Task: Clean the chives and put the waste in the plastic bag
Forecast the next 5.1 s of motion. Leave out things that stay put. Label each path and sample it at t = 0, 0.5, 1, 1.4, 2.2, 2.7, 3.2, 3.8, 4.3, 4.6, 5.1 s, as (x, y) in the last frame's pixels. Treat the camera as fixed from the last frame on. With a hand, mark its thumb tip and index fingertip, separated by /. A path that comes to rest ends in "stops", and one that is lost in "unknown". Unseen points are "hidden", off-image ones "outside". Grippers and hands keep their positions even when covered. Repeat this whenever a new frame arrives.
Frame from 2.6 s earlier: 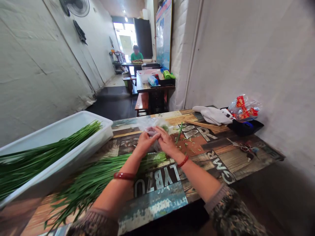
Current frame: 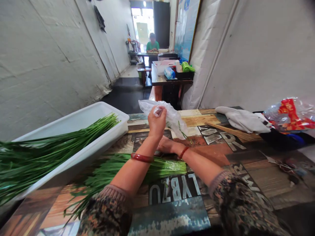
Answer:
translucent plastic bag: (167, 116) (172, 118) (173, 119) (170, 132) stops
bundle of green chives: (127, 172) (127, 172) (127, 172) (127, 172) (122, 181) (106, 186) (99, 189) (96, 192) (99, 189) stops
clear tape strip: hidden hidden hidden (173, 163) (174, 166) (152, 156) (132, 149) (133, 150) (142, 149) (142, 150) (136, 149)
small loose chive scraps: hidden hidden hidden (180, 154) (180, 154) (180, 154) (164, 151) (161, 156) (170, 123) hidden hidden
left hand: (166, 110)/(166, 109) (175, 120)/(175, 117) (177, 129)/(176, 125) (165, 140)/(163, 134) (165, 181)/(164, 154) (140, 175)/(139, 154) (130, 168)/(121, 151) (131, 170)/(123, 153) (135, 171)/(129, 153) (136, 171)/(130, 153) (134, 169)/(125, 151)

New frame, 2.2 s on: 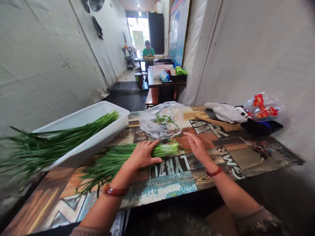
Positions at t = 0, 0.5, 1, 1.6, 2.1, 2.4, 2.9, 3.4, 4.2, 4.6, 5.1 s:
bundle of green chives: (125, 159) (113, 162) (107, 166) (106, 167) (108, 165) (109, 163) (108, 164) (108, 164) (108, 164) (109, 165) (110, 164)
clear tape strip: (167, 149) (149, 140) (132, 136) (133, 136) (141, 136) (141, 136) (136, 136) (138, 137) (140, 138) (141, 138) (143, 138)
small loose chive scraps: (173, 141) (173, 141) (159, 141) (157, 145) (164, 117) hidden hidden hidden hidden hidden hidden
left hand: (160, 160)/(159, 141) (140, 155)/(139, 139) (131, 150)/(123, 137) (132, 151)/(125, 138) (136, 152)/(130, 139) (137, 152)/(131, 139) (135, 150)/(127, 138) (135, 151)/(129, 138) (137, 152)/(131, 139) stops
right hand: (189, 139)/(183, 134) (188, 156)/(188, 142) (155, 153)/(158, 136) (158, 149)/(154, 151) (163, 117)/(161, 114) (172, 143)/(168, 140) (149, 168)/(148, 149) (159, 154)/(153, 151) (171, 147)/(167, 143) (161, 152)/(153, 149) (169, 156)/(167, 158)

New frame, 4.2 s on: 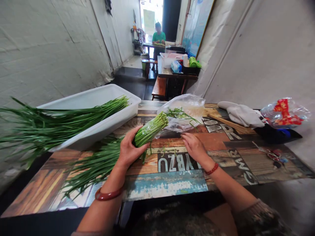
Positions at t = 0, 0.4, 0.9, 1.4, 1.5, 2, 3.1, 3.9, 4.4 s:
clear tape strip: (152, 128) (154, 128) (155, 128) (156, 128) (157, 129) (158, 130) (159, 131) (161, 133) (163, 137)
left hand: (148, 142)/(143, 127) (149, 142)/(143, 127) (150, 143)/(145, 127) (150, 143)/(146, 128) (150, 143)/(147, 128) (151, 144)/(148, 129) (151, 144)/(149, 130) (152, 145)/(151, 130) (152, 148)/(154, 134)
right hand: (183, 142)/(178, 137) (172, 145)/(164, 142) (181, 150)/(178, 152) (190, 155)/(183, 153) (195, 156)/(189, 154) (187, 151)/(181, 147) (189, 119)/(184, 115) (189, 133)/(186, 135) (177, 137)/(172, 131)

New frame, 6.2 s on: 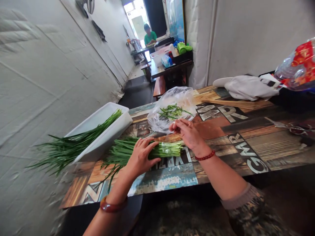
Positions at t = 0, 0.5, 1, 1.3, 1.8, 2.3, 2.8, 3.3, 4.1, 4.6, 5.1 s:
bundle of green chives: (135, 151) (135, 152) (130, 151) (136, 150) (136, 152) (133, 155) (133, 154) (131, 153) (129, 156) (133, 152) (132, 152)
clear tape strip: (169, 149) (173, 149) (172, 127) (186, 128) (170, 138) (166, 142) (170, 134) (191, 125) (181, 122) (209, 117) (164, 136)
left hand: (159, 157)/(160, 141) (165, 160)/(167, 144) (159, 142)/(154, 130) (165, 145)/(162, 131) (165, 150)/(161, 131) (162, 157)/(153, 134) (158, 153)/(157, 134) (156, 146)/(152, 132) (154, 146)/(149, 133) (158, 152)/(158, 135) (167, 135)/(161, 123)
right hand: (176, 121)/(174, 129) (184, 115)/(182, 124) (196, 109)/(192, 117) (216, 101)/(209, 112) (170, 131)/(168, 125) (169, 134)/(171, 137) (183, 117)/(179, 121) (206, 108)/(202, 104) (189, 114)/(188, 117) (220, 105)/(204, 105) (173, 137)/(159, 131)

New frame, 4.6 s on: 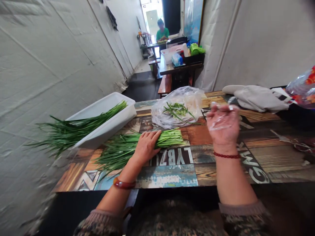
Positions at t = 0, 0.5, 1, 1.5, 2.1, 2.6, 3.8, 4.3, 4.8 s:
clear tape strip: (220, 121) (171, 134) (173, 126) (160, 121) (168, 128) (165, 127) (172, 131) (174, 128) (168, 126)
left hand: (159, 149)/(162, 132) (174, 133)/(168, 120) (172, 131)/(173, 126) (162, 121)/(160, 120) (163, 127)/(163, 133) (165, 124)/(163, 125) (175, 134)/(171, 136) (176, 131)/(173, 133) (172, 122)/(170, 125)
right hand: (232, 110)/(216, 108) (183, 135)/(168, 128) (184, 132)/(169, 125) unknown

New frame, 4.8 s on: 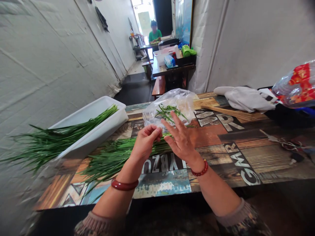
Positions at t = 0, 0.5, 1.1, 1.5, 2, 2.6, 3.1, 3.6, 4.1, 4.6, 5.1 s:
bundle of green chives: (127, 153) (127, 153) (126, 153) (126, 154) (129, 147) (130, 149) (125, 148) (126, 145) (125, 144) (125, 145) (119, 142)
left hand: (162, 128)/(161, 131) (158, 120)/(159, 110) (150, 160)/(150, 137) (142, 155)/(149, 139) (151, 152)/(150, 136) (152, 155)/(156, 146) (150, 134)/(153, 130) (159, 137)/(163, 133) (155, 136)/(157, 135) (159, 138)/(161, 139) (123, 134)/(124, 127)
right hand: (166, 136)/(163, 121) (188, 121)/(184, 112) (191, 119)/(185, 115) (191, 119)/(185, 115) (186, 121)/(180, 117) (173, 129)/(169, 129) (169, 136)/(170, 137) (169, 132)/(168, 132) (172, 128)/(170, 128) (169, 130)/(169, 134) (171, 129)/(169, 133)

